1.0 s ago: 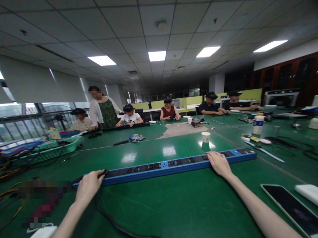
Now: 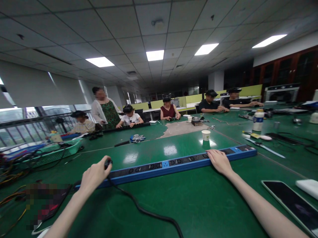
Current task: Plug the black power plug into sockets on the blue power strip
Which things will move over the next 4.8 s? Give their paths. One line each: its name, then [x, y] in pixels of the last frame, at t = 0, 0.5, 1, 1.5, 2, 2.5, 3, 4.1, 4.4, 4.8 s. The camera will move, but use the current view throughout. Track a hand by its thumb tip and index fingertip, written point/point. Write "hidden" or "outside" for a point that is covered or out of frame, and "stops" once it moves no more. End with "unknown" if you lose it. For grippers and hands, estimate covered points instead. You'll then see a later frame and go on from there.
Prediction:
black power plug with cord: [108, 163] [115, 171] [111, 165] [113, 170] [116, 170] [115, 170] [115, 170] [116, 168] stops
left hand: [112, 165]/[110, 161] [112, 172]/[119, 167] [116, 165]/[111, 168] [117, 164]/[110, 168] [118, 163]/[113, 165] [118, 163]/[113, 163] [117, 163]/[113, 164] [119, 166]/[115, 169] stops

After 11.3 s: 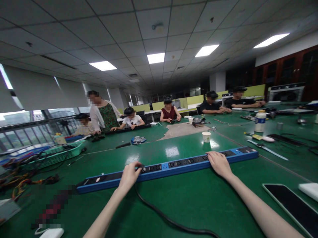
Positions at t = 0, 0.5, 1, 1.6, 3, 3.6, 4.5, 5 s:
black power plug with cord: [140, 168] [143, 167] [143, 168] [144, 170] [165, 166] stops
left hand: [141, 168]/[142, 166] [142, 166]/[144, 162] [143, 165]/[144, 166] [146, 166]/[144, 165] [165, 164]/[167, 164] [161, 167]/[166, 167] [162, 167]/[169, 163] [163, 169]/[170, 165]

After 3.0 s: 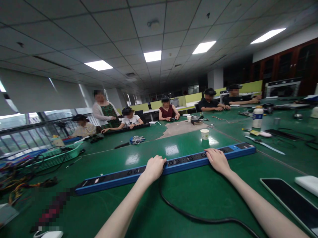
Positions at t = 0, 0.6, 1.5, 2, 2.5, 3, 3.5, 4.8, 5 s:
black power plug with cord: [163, 165] [164, 166] [163, 165] [163, 164] [174, 150] [183, 150] [182, 154] [183, 159] [184, 160]
left hand: [163, 163]/[166, 163] [160, 166]/[165, 166] [160, 165]/[168, 162] [161, 168]/[168, 163] [175, 152]/[178, 148] [186, 148]/[183, 151] [185, 151]/[182, 152] [180, 161]/[187, 155] [181, 162]/[187, 155]

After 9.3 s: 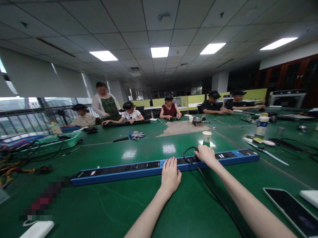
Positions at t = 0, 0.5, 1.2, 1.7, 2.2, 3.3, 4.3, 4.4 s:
black power plug with cord: [198, 156] [197, 155] [197, 154] [203, 139] [219, 148] [216, 153] [211, 155] [212, 156]
right hand: [196, 151]/[200, 151] [195, 152]/[198, 151] [195, 151]/[199, 154] [197, 141]/[201, 140] [218, 149]/[216, 148] [220, 156]/[212, 150] [215, 152]/[213, 152] [215, 152]/[213, 153]

